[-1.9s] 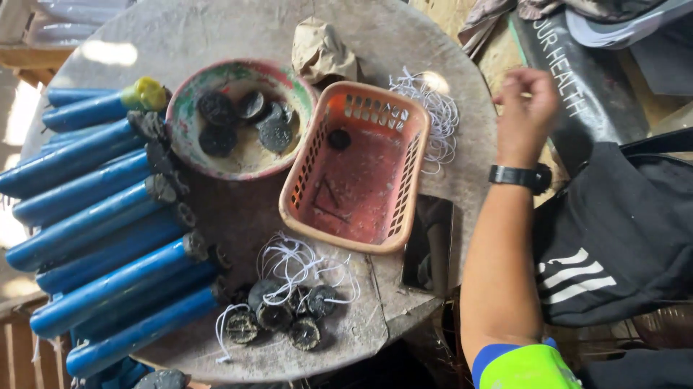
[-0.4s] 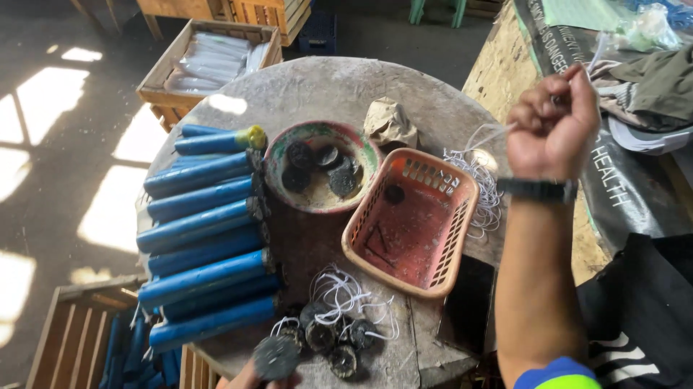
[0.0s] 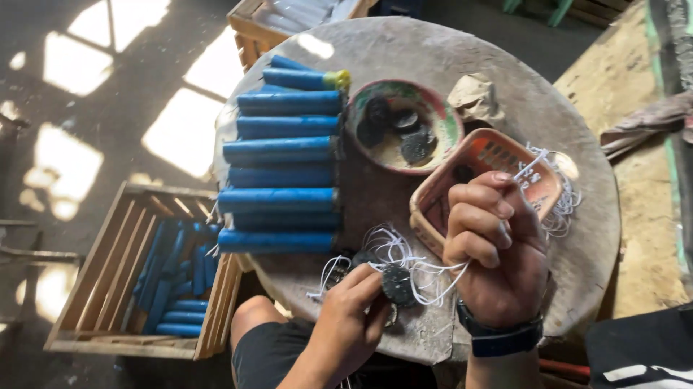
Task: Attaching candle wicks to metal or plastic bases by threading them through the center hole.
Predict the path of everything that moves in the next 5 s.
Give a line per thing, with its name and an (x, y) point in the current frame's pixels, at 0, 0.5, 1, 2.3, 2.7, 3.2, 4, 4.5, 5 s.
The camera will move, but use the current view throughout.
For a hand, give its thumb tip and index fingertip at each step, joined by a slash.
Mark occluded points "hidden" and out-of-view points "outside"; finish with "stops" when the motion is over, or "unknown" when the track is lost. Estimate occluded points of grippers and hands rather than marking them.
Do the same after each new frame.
black round wick base: (397, 284) (359, 307) (360, 313) (432, 307) (428, 303) (433, 298) (436, 301) (430, 296) (413, 312)
white wick string: (446, 270) (402, 301) (413, 302) (474, 363) (461, 345) (465, 338) (477, 313) (468, 316) (416, 319)
dark-handled metal awl: (506, 226) hidden hidden hidden (410, 175) (406, 183) (434, 282) (416, 307) (431, 231)
thin metal nail: hidden hidden hidden hidden hidden hidden hidden (395, 312) (411, 239)
left hand: (385, 303)/(386, 301) (362, 317)/(366, 328) (359, 320)/(376, 326) (414, 266)/(402, 266) (455, 209)/(449, 219) (445, 206)/(437, 214) (427, 284)/(438, 277) (397, 314)/(409, 307) (413, 241)/(425, 231)
right hand: (518, 187)/(512, 181) (463, 242)/(462, 231) (483, 272)/(479, 263) (439, 325)/(436, 315) (434, 306)/(436, 305) (435, 303)/(439, 300) (447, 307)/(443, 289) (439, 304)/(438, 282) (420, 314)/(421, 298)

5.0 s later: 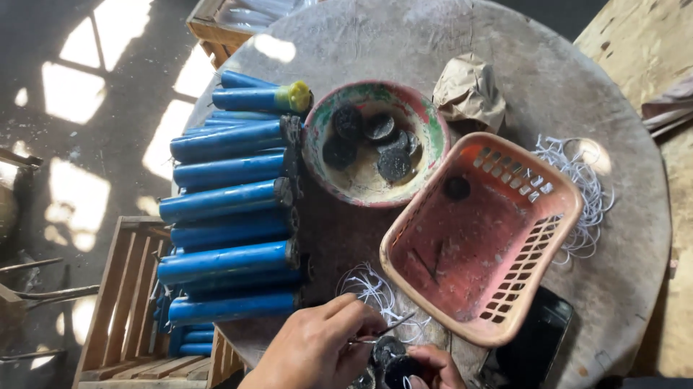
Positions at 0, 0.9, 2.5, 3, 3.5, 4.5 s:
black round wick base: (403, 373) (416, 366) outside outside outside hidden
white wick string: (407, 383) outside outside hidden hidden hidden
dark-handled metal awl: (390, 326) outside outside hidden hidden (464, 192)
thin metal nail: (363, 341) outside outside hidden hidden hidden
left hand: (366, 342)/(381, 327) outside outside outside outside outside/(307, 371)
right hand: (411, 377)/(413, 353) outside/(425, 348) outside unknown

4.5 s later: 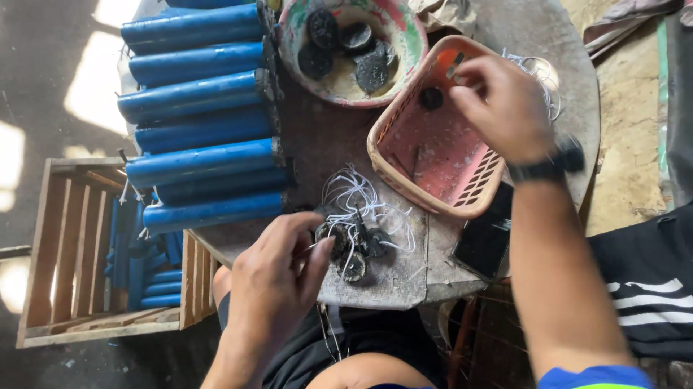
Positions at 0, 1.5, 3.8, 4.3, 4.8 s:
black round wick base: (431, 98) (388, 185) hidden hidden (293, 272)
white wick string: hidden hidden hidden outside (645, 13)
left hand: (325, 244)/(320, 224) (356, 227)/(357, 228) unknown
right hand: (453, 92)/(455, 78) (411, 190)/(388, 184) (520, 64)/(519, 66) outside outside

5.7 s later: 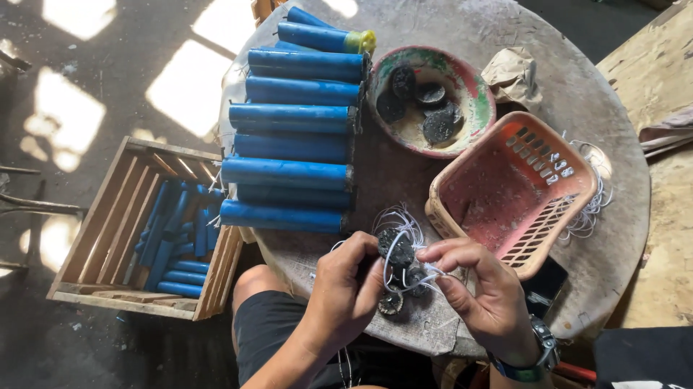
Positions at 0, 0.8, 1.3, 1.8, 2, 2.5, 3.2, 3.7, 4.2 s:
black round wick base: (396, 249) (327, 219) (410, 278) (402, 277) (396, 276) (391, 281) (327, 243) (339, 256) (363, 270)
white wick string: (412, 270) (463, 291) (430, 286) (414, 275) (406, 279) (386, 295) (383, 279) (421, 274) (422, 295)
left hand: (385, 258)/(380, 266) (329, 232)/(331, 244) (397, 279)/(395, 280) (389, 283)/(391, 280) (386, 283)/(387, 279) (374, 288)/(392, 260) (325, 258)/(327, 224) (333, 269)/(325, 234) (357, 281)/(356, 271)
right hand: (442, 278)/(441, 271) (484, 279)/(482, 275) (438, 289)/(433, 281) (421, 290)/(416, 283) (415, 294)/(409, 285) (409, 308)/(403, 299) (437, 322)/(435, 315) (492, 293)/(490, 289) (489, 298)/(483, 293)

